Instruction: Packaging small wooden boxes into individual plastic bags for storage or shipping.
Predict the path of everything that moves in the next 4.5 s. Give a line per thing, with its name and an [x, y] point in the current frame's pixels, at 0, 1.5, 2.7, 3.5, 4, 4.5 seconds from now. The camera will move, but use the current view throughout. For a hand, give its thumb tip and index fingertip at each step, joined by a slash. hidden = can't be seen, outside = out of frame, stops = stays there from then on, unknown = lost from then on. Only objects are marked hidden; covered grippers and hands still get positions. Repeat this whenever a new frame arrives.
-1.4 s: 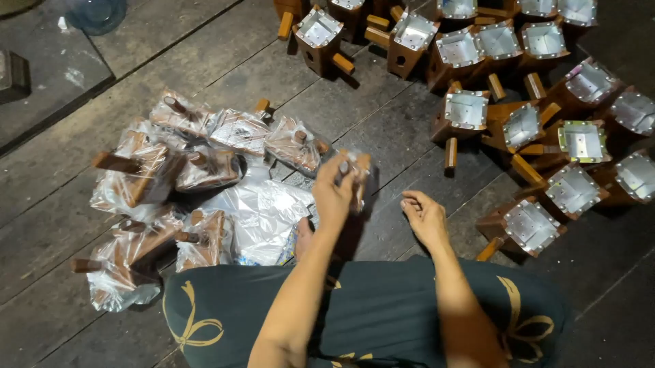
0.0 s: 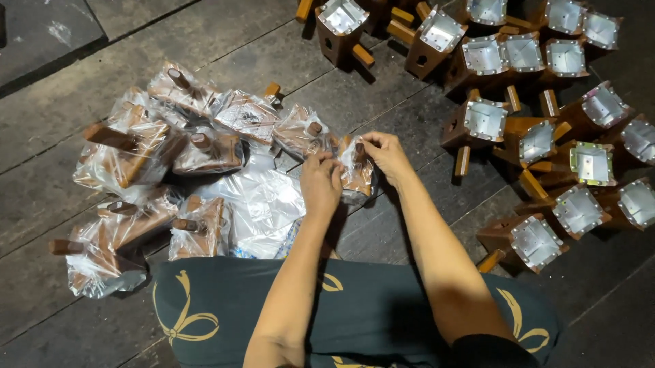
wooden box wrapped in plastic: [355, 169] [350, 151] stops
wooden box wrapped in plastic: [200, 229] [200, 229] [181, 220] [38, 342] [99, 325] [100, 332]
translucent plastic bag: [261, 208] [264, 198] [250, 215] [250, 215] [246, 207] [268, 216]
left hand: [340, 167]/[338, 168] [268, 215]/[266, 211] [151, 239]/[118, 232] outside [72, 360]/[36, 353] [234, 237]/[218, 224]
right hand: [357, 141]/[354, 139] [362, 217]/[364, 193] [352, 233]/[351, 220] [330, 223]/[327, 211] [260, 219]/[267, 215] [331, 214]/[332, 211]

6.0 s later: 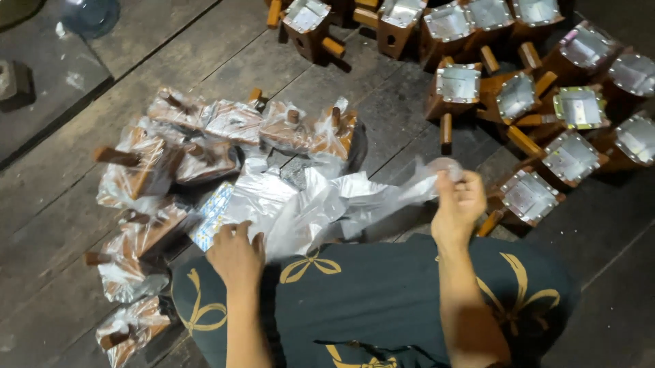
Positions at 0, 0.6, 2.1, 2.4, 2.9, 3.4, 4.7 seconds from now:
translucent plastic bag: [394, 196] [417, 210] [425, 260] [401, 256] [402, 217] [385, 209] [341, 210]
left hand: [260, 237]/[249, 224] [371, 246]/[371, 249] [398, 304]/[421, 242] [376, 251]/[371, 249] [378, 247]/[374, 227] [354, 217]/[353, 227] [296, 214]/[297, 204]
right hand: [440, 171]/[450, 177] [449, 177]/[455, 185] [435, 222]/[437, 217] [416, 195]/[419, 199] [457, 171]/[451, 179] [438, 174]/[453, 173] [359, 209]/[377, 207]

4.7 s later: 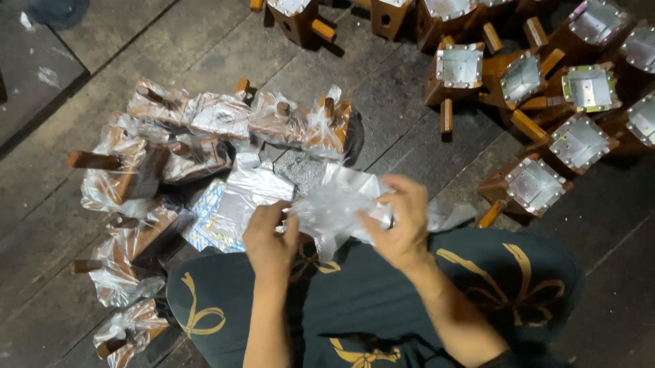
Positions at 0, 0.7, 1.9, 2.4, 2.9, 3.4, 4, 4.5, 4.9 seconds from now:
wooden box with metal top: [455, 72] [455, 72] [433, 176] [378, 243] [352, 255] [350, 209] [361, 200] [375, 202] [376, 204]
translucent plastic bag: [336, 210] [351, 204] [348, 209] [346, 199] [329, 202] [332, 213] [344, 202] [361, 204] [377, 201]
left hand: [289, 213]/[290, 202] [308, 223]/[295, 215] [320, 218]/[321, 210] [327, 231]/[328, 205] [314, 247]/[320, 224] [335, 271]/[337, 251] [330, 226]/[324, 213] [321, 221]/[313, 244] [342, 200]/[343, 217]
right hand: [356, 206]/[374, 204] [421, 149]/[438, 135] [458, 213]/[441, 189] [410, 257]/[403, 218] [376, 254]/[376, 209] [384, 230]/[388, 196] [367, 210]/[382, 175] [415, 213]/[418, 228] [430, 186]/[422, 185]

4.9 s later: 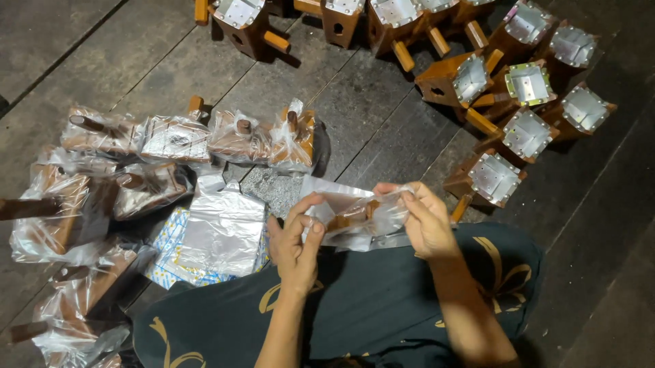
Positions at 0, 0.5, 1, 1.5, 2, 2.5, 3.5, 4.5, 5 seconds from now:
wooden box with metal top: [353, 216] [349, 218] [354, 224] [348, 224] [343, 225] [345, 225] [350, 216] [356, 219] [351, 222]
translucent plastic bag: [356, 216] [349, 218] [353, 223] [347, 224] [342, 225] [343, 225] [348, 219] stops
left hand: [321, 221]/[324, 237] [316, 201]/[324, 205] [347, 214]/[346, 200] [332, 212]/[323, 195] [329, 217]/[323, 194] [320, 214]/[325, 202] [320, 227]/[316, 219] [344, 205]/[334, 200] [345, 216]/[336, 190]
right hand: [405, 193]/[397, 193] [368, 195]/[361, 192] [347, 202]/[335, 195] [348, 212]/[345, 217] [341, 227]/[334, 208] [349, 203]/[343, 201] [381, 206]/[378, 200] [344, 203]/[346, 191] [344, 200]/[345, 195]

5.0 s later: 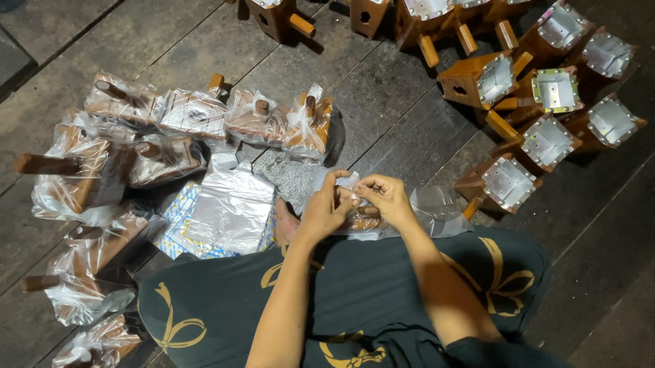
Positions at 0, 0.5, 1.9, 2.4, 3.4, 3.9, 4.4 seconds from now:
wooden box with metal top: [358, 212] [354, 213] [361, 215] [361, 216] outside [11, 247] [4, 251]
translucent plastic bag: [357, 209] [352, 210] [360, 212] [361, 214] outside [9, 245] [3, 251]
translucent plastic bag: [321, 180] [321, 180] [321, 180] [321, 180] [321, 180] [321, 180] [315, 204]
left hand: [354, 204]/[347, 178] [344, 201]/[338, 181] [340, 203]/[339, 192] [339, 205]/[344, 188] outside [11, 243]/outside [3, 247]/outside
right hand: [354, 189]/[355, 184] [362, 195]/[354, 200] [375, 192]/[375, 195] [382, 194]/[381, 196] [390, 180]/[390, 179] [382, 184]/[383, 176] [331, 225]/[341, 207]

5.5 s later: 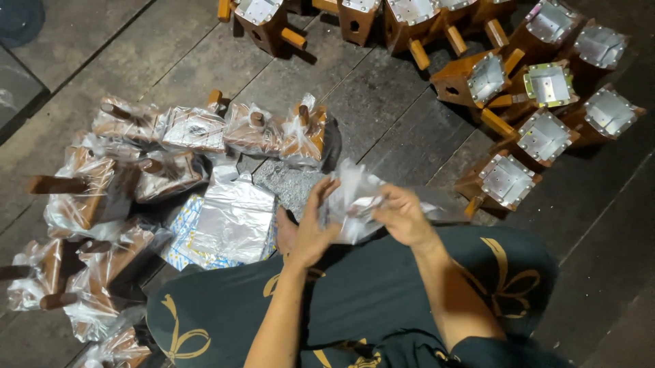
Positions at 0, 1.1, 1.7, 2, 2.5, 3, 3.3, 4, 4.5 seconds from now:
translucent plastic bag: [354, 201] [394, 181] [413, 165] [387, 173] [373, 173] [354, 186] [353, 192] [404, 214] [408, 232]
left hand: [351, 224]/[332, 177] [378, 204]/[371, 208] [357, 203]/[356, 192] [344, 195]/[344, 195] [350, 198]/[329, 197] [302, 197]/[289, 193] [322, 205]/[325, 203] [334, 227]/[323, 222] [335, 224]/[334, 216]
right hand: [369, 211]/[375, 203] [396, 187]/[392, 184] [445, 163]/[421, 150] [427, 164]/[421, 154] [355, 205]/[357, 194] [390, 178]/[392, 182] [357, 211]/[365, 197] [456, 208]/[524, 180] [516, 189]/[511, 200]

